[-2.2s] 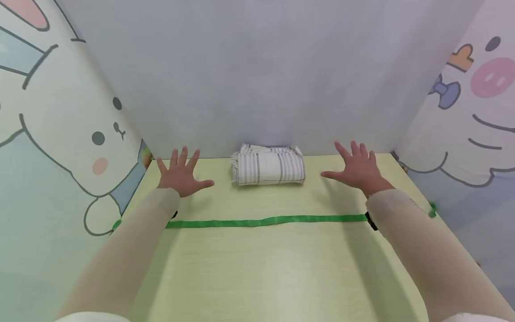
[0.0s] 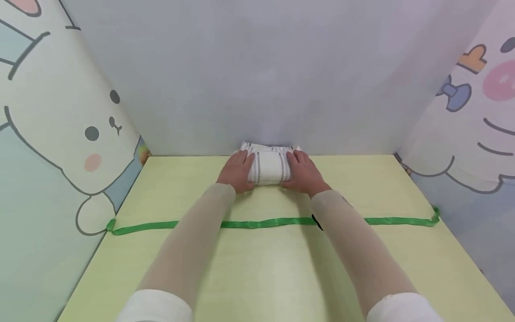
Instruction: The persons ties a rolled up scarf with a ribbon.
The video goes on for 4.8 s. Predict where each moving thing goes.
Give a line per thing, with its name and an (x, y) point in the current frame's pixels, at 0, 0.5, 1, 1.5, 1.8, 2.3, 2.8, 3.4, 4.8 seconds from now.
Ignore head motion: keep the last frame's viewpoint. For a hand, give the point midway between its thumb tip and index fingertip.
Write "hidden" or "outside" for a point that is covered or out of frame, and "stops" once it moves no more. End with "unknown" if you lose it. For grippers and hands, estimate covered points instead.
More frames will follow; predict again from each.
rolled white striped scarf: (269, 165) (269, 166) (269, 167) (269, 167) (269, 167) (270, 163) (268, 160) (267, 154) (272, 175)
left hand: (252, 168) (253, 169) (252, 170) (252, 166) (251, 169) (250, 165) (244, 163) (241, 155) (236, 165)
right hand: (284, 169) (286, 168) (286, 169) (287, 167) (287, 167) (290, 165) (288, 162) (289, 159) (299, 187)

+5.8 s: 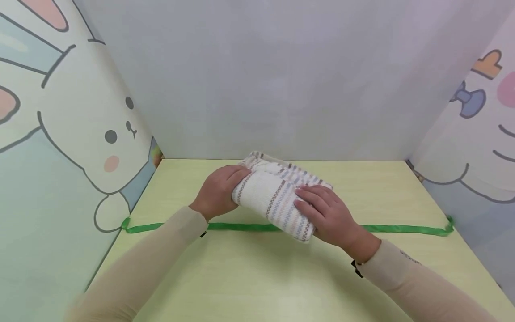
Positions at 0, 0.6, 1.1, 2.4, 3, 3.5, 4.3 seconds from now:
rolled white striped scarf: (281, 194) (278, 190) (282, 193) (276, 206) (268, 208) (278, 215) (284, 219)
left hand: (247, 185) (237, 176) (240, 176) (249, 171) (247, 167) (265, 172) (275, 175)
right hand: (298, 212) (301, 205) (299, 209) (283, 232) (281, 243) (282, 256) (280, 259)

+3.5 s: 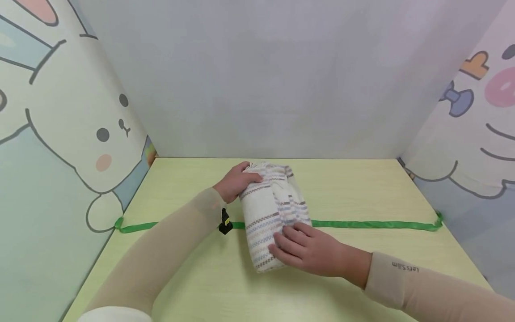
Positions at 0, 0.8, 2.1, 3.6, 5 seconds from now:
rolled white striped scarf: (274, 214) (280, 217) (277, 220) (280, 224) (280, 224)
left hand: (260, 171) (270, 174) (271, 183) (245, 208) (244, 229)
right hand: (279, 254) (277, 257) (272, 261) (317, 208) (309, 228)

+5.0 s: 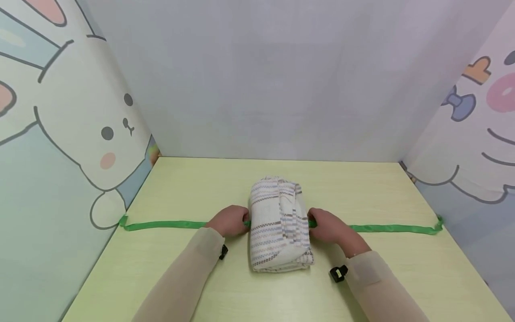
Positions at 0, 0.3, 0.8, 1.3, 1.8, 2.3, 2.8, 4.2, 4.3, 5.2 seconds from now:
green ribbon: (247, 224) (246, 222) (246, 217) (246, 208) (249, 206) (247, 207) (247, 202) (253, 201) stops
left hand: (245, 229) (243, 226) (241, 218) (242, 210) (244, 203) (237, 200) (243, 200) (252, 214) (254, 213) (258, 197)
right hand: (309, 228) (311, 228) (315, 220) (313, 208) (310, 204) (311, 199) (309, 200) (306, 215) (305, 214) unknown

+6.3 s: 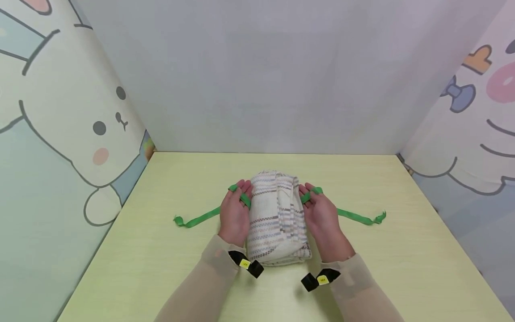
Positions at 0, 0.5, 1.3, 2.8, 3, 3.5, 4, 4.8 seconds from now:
green ribbon: (245, 199) (247, 194) (293, 187) (270, 190) (270, 188) (272, 189) (273, 191) (273, 196)
left hand: (240, 185) (240, 180) (250, 180) (271, 185) (272, 185) (276, 188) (274, 193) (238, 191)
right hand: (312, 188) (307, 185) (291, 183) (268, 198) (270, 195) (274, 195) (281, 195) (300, 188)

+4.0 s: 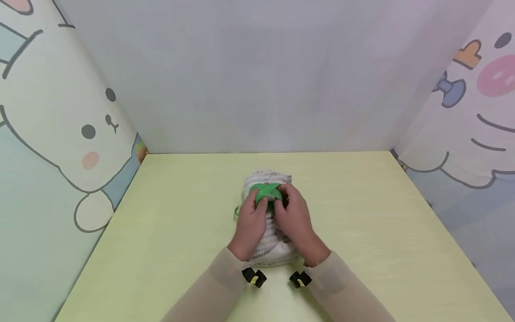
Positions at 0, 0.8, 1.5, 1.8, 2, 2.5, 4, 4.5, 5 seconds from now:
left hand: (270, 193) (233, 192) (216, 192) (207, 191) (204, 193) (194, 193) (179, 197) (230, 199) (251, 212)
right hand: (276, 195) (296, 188) (308, 185) (315, 184) (319, 183) (330, 186) (347, 188) (298, 193) (284, 198)

